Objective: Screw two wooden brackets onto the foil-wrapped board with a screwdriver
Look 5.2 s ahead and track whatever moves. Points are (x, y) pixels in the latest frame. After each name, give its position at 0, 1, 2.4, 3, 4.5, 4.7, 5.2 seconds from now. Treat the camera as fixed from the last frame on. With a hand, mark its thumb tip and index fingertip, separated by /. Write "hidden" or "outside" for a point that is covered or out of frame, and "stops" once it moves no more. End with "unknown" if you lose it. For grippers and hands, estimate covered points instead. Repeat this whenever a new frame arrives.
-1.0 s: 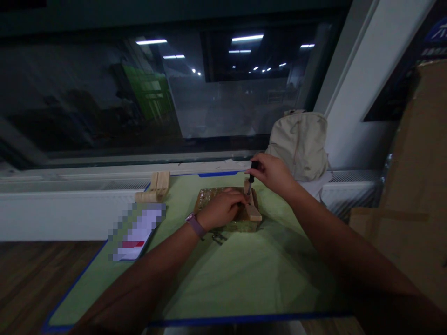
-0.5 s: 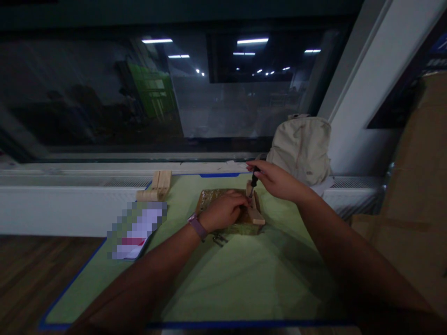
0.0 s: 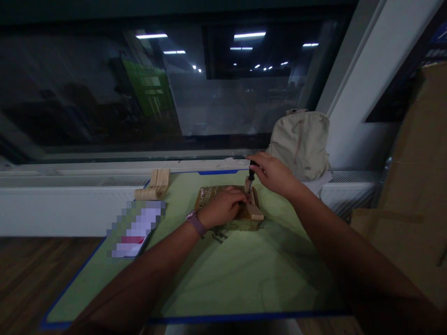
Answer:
right hand: (251, 166)/(244, 161) (249, 169)/(251, 163) (248, 172)/(255, 171) (256, 179)/(257, 174) (246, 170)/(254, 168) (249, 167)/(252, 166) (247, 170)/(251, 164)

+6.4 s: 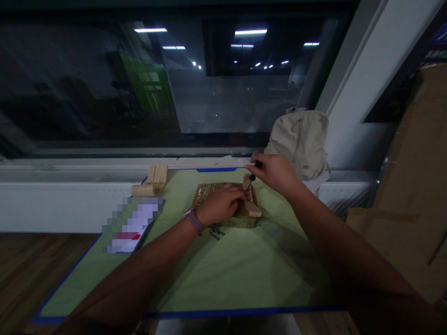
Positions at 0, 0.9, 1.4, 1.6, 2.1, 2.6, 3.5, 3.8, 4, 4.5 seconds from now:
right hand: (246, 166)/(251, 164) (254, 163)/(252, 160) (249, 165)/(251, 161) (249, 165)/(251, 160) (250, 164)/(248, 160) (249, 163)/(247, 161) (248, 166)/(237, 160) (242, 170)/(239, 160) (244, 165)/(240, 159) (244, 165)/(246, 164)

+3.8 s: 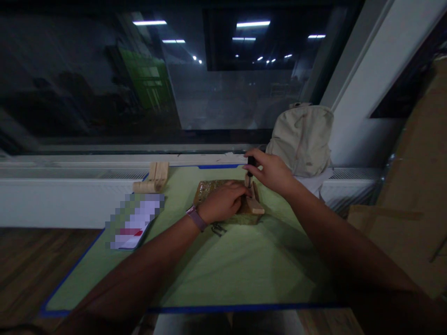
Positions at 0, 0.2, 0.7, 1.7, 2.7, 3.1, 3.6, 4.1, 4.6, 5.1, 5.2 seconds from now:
right hand: (244, 167)/(241, 156) (246, 162)/(242, 155) (247, 161)/(249, 160) (248, 162)/(252, 159) (253, 161)/(251, 158) (250, 161)/(257, 166) (251, 167)/(252, 164) (251, 157)/(258, 165) (249, 161)/(249, 157) stops

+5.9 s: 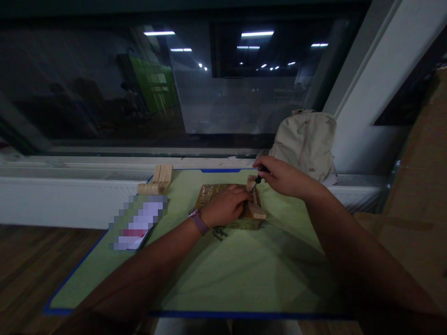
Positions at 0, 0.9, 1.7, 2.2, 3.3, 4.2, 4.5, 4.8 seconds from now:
right hand: (258, 172)/(252, 169) (265, 174)/(264, 171) (253, 168)/(249, 162) (255, 164)/(256, 163) (252, 165)/(258, 166) (257, 168)/(254, 162) stops

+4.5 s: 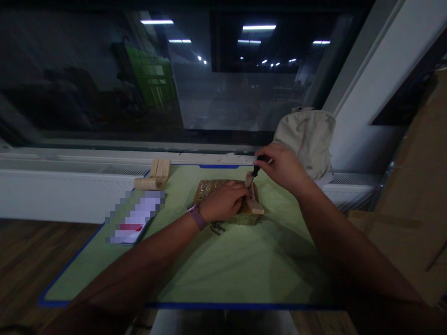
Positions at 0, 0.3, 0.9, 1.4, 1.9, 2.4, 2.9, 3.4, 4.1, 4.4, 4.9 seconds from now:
right hand: (255, 162)/(254, 159) (257, 161)/(254, 159) (261, 157)/(264, 160) (259, 160)/(254, 154) (253, 162)/(257, 158) (255, 166)/(252, 170) (255, 171)/(251, 162) (253, 158)/(256, 163) (253, 163)/(251, 158) stops

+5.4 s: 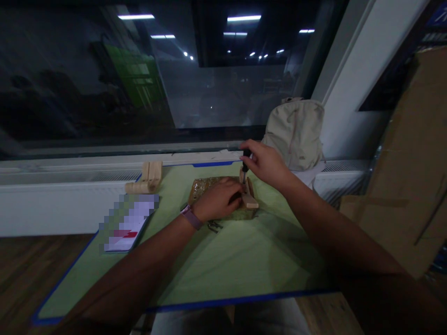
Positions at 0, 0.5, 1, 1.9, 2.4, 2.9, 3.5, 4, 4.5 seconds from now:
right hand: (243, 158)/(240, 152) (252, 160)/(245, 154) (245, 156)/(251, 159) (247, 155)/(244, 155) (247, 158)/(240, 153) (245, 160)/(245, 155) (244, 159)/(240, 152) (244, 159)/(249, 160) (243, 165)/(240, 153)

